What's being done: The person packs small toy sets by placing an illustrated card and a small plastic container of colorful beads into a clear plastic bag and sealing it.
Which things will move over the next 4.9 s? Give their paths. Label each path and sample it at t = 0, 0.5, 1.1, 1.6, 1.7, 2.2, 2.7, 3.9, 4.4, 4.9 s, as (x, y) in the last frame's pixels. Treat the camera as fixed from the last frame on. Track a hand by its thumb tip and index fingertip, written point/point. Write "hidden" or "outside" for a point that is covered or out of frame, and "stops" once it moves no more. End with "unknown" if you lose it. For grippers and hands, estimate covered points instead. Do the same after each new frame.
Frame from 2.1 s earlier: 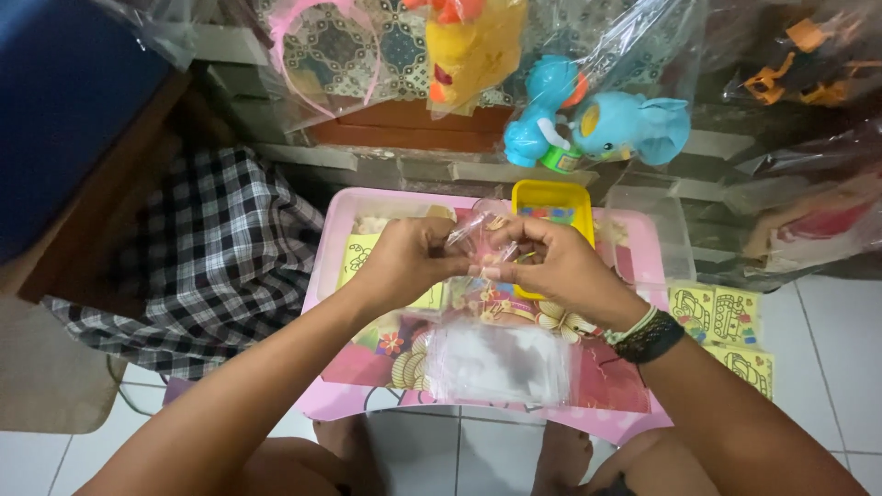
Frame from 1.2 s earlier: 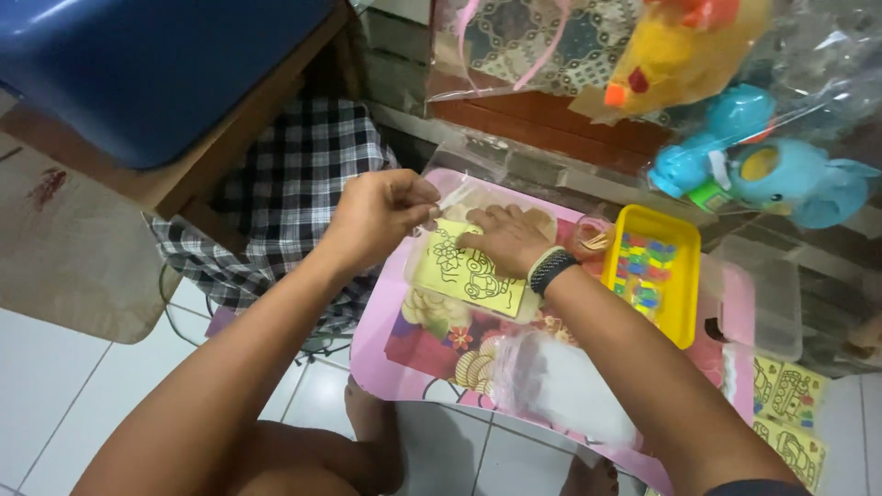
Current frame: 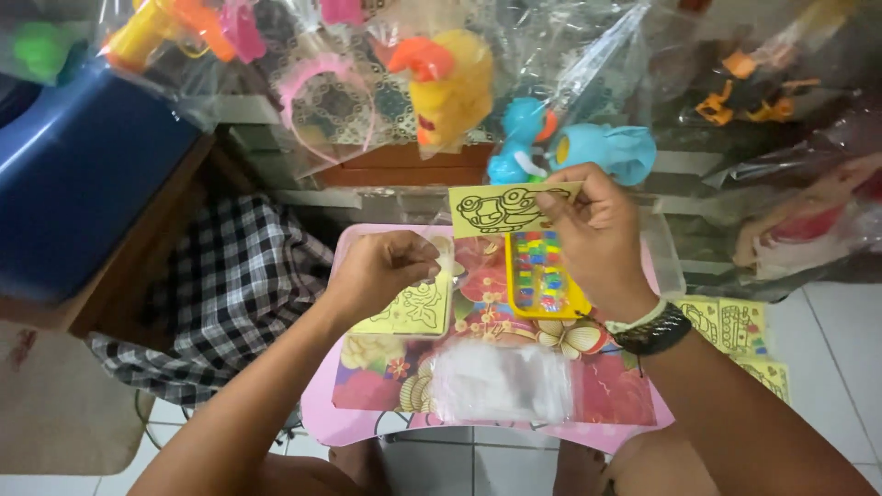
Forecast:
clear plastic bag: (444, 259) (457, 263) (469, 248) (457, 249) (456, 244) (456, 259) (457, 262) (427, 228) (455, 248) (467, 252)
yellow card with car drawing: (507, 208) (522, 214) (474, 264) (445, 289) (443, 286) (438, 294) (445, 286) (405, 266) (439, 274) (448, 278)
small packet of colorful beads: hidden hidden hidden hidden hidden hidden hidden (532, 249) (507, 258) (514, 222)
left hand: (429, 276)/(437, 261) (444, 281)/(455, 263) (451, 281)/(457, 266) (451, 267)/(450, 257) (450, 263)/(447, 255) (444, 269)/(445, 253) (454, 283)/(443, 278) (399, 272)/(398, 260) (431, 280)/(432, 266) (442, 284)/(446, 267)
right hand: (544, 196)/(547, 191) (555, 193)/(557, 191) (491, 247)/(485, 230) (472, 270)/(473, 257) (482, 269)/(481, 258) (476, 278)/(472, 261) (479, 255)/(474, 250) (553, 243)/(543, 236) (501, 269)/(496, 267) (533, 213)/(527, 207)

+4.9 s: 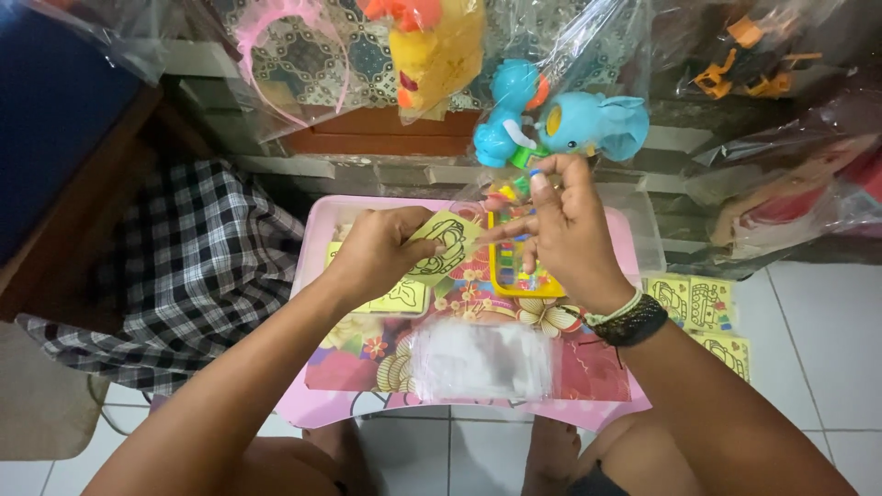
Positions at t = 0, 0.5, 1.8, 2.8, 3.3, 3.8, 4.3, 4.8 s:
clear plastic bag: (462, 220) (453, 219) (453, 242) (390, 203) (375, 201) (371, 197) (416, 196) (449, 224)
yellow card with car drawing: (441, 248) (437, 248) (447, 257) (377, 234) (367, 231) (359, 224) (398, 226) (441, 249)
small packet of colorful beads: (515, 190) (473, 219) (475, 244) (385, 241) (373, 241) (366, 236) (410, 237) (452, 256)
wooden toothpick: hidden hidden hidden hidden hidden (472, 206) (508, 167) (475, 212)
left hand: (433, 254)/(438, 236) (436, 256)/(440, 235) (439, 238)/(443, 253) (359, 242)/(350, 238) (348, 239)/(352, 231) (342, 233)/(338, 230) (384, 235)/(375, 231) (421, 256)/(427, 240)
right hand: (537, 180)/(529, 175) (485, 211)/(481, 207) (481, 215)/(471, 216) (475, 210)/(473, 200) (476, 209)/(473, 206) (480, 198)/(477, 198) (539, 165)/(537, 164) (501, 201)/(500, 200)

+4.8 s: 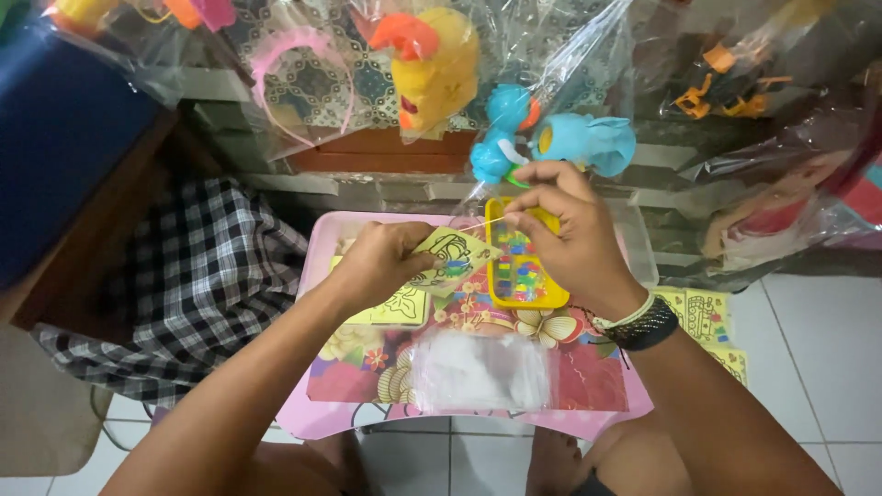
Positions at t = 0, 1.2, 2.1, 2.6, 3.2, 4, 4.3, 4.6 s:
clear plastic bag: (455, 237) (469, 246) (467, 243) (469, 242) (465, 235) (463, 237) (466, 244) (471, 254)
yellow card with car drawing: (446, 260) (457, 269) (458, 267) (468, 269) (464, 259) (463, 254) (466, 253) (470, 259)
small packet of colorful beads: (458, 267) (470, 279) (472, 274) (484, 275) (480, 264) (481, 257) stops
left hand: (427, 267)/(433, 252) (442, 276)/(447, 261) (443, 218)/(445, 251) (444, 218)/(447, 192) (455, 233)/(466, 208) (450, 233)/(454, 204) (452, 237)/(452, 222) (459, 236)/(457, 230)
right hand: (507, 214)/(506, 214) (500, 231)/(495, 225) (499, 224)/(492, 232) (499, 214)/(493, 237) (505, 213)/(510, 188) (502, 230)/(501, 208) (507, 231)/(506, 213) (505, 237)/(508, 229)

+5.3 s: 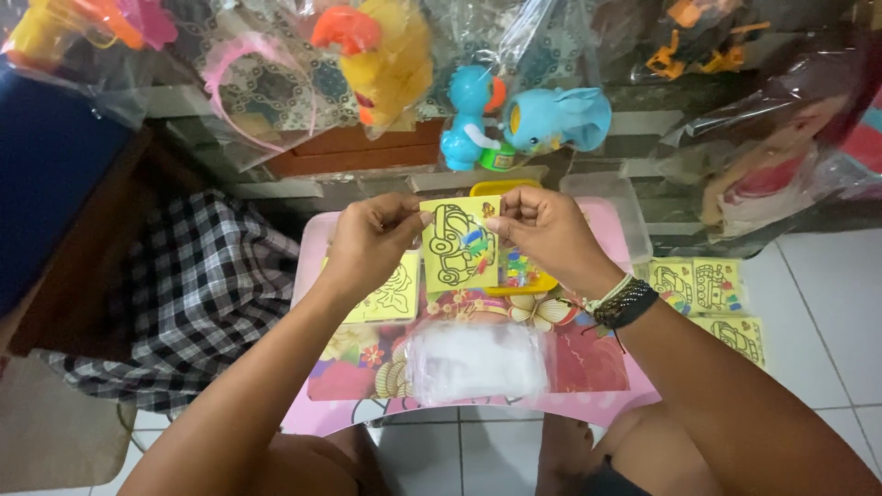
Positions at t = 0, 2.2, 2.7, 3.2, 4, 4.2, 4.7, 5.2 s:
clear plastic bag: (460, 244) (647, 342) (612, 333) (606, 325) hidden hidden hidden hidden
yellow card with car drawing: (460, 244) (647, 342) (612, 333) (606, 325) hidden hidden hidden hidden
small packet of colorful beads: (475, 248) (652, 354) (622, 339) hidden hidden hidden hidden hidden
clear plastic bag: (477, 362) (477, 362) (477, 362) (477, 362) (477, 362) (477, 362) (446, 340) (445, 336)
right hand: (491, 223)/(493, 219) (669, 335)/(670, 337) (636, 320)/(633, 319) (633, 331)/(640, 326) (449, 344)/(439, 318) (463, 360)/(455, 309) (462, 337)/(454, 305) (456, 326)/(458, 322)

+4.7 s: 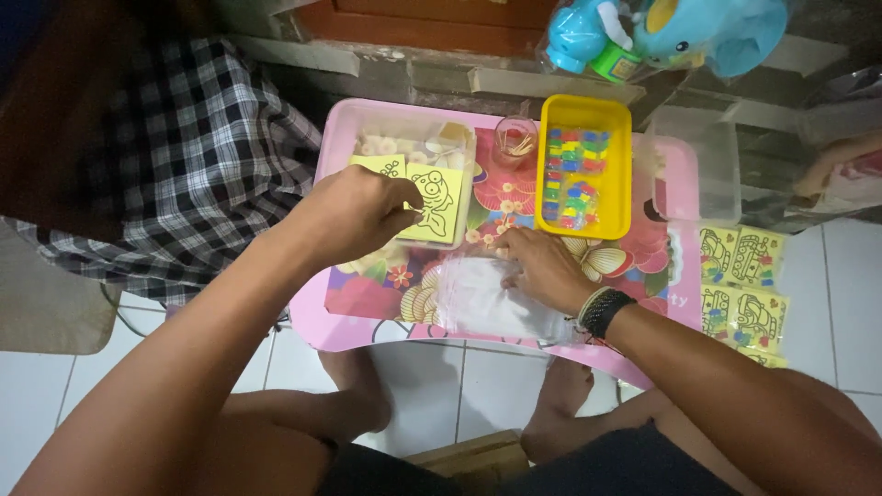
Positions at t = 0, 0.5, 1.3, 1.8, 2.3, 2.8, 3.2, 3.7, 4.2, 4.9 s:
clear plastic bag: (499, 296) (499, 293) (510, 232) (532, 227) (542, 212) (513, 205) (412, 138) (270, 114) (237, 112) (316, 112)
yellow card with flower drawing: (376, 176) (376, 176) (376, 176) (376, 176) (376, 176) (376, 176) (376, 176) (383, 192) (384, 189) (471, 129)
left hand: (406, 216)/(412, 208) (416, 217)/(424, 210) (484, 254)/(473, 211) (515, 234)/(514, 217) (506, 239)/(507, 221) (499, 232)/(492, 215) (403, 175)/(416, 162) (326, 157)/(333, 137) (303, 149)/(312, 125) (351, 145)/(354, 121)
right hand: (504, 285)/(500, 249) (501, 273)/(504, 270) (535, 209)/(544, 213) (535, 203)/(536, 201) (574, 181)/(590, 150) (515, 232)/(517, 216) (489, 169)/(489, 150) (413, 195)/(423, 153) (423, 166)/(421, 148) (548, 105)/(555, 101)

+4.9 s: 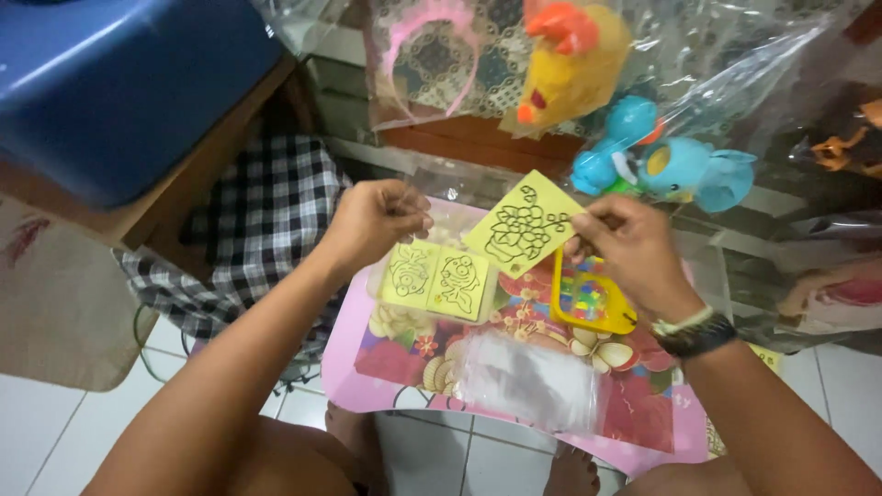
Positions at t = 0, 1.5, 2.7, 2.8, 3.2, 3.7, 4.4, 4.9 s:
clear plastic bag: (434, 200) (525, 229) (539, 216) (523, 212) (478, 206) (487, 197) (497, 202) (526, 233)
yellow card with flower drawing: (524, 225) (562, 236) (519, 248) (502, 245) (456, 241) (459, 229) (469, 235) (509, 248)
small packet of colorful beads: hidden hidden hidden hidden (574, 293) (568, 291) (600, 262) (587, 248)
left hand: (423, 225)/(428, 208) (517, 256)/(519, 237) (498, 258)/(497, 247) (490, 256)/(488, 243) (448, 253)/(450, 241) (449, 240)/(452, 226) (459, 244)/(451, 233) (489, 258)/(492, 242)
right hand: (577, 216)/(581, 214) (601, 228)/(604, 213) (563, 252)/(568, 243) (572, 232)/(574, 227) (589, 247)/(584, 243) (583, 300)/(573, 275) (607, 270)/(607, 266) (583, 261)/(582, 250)

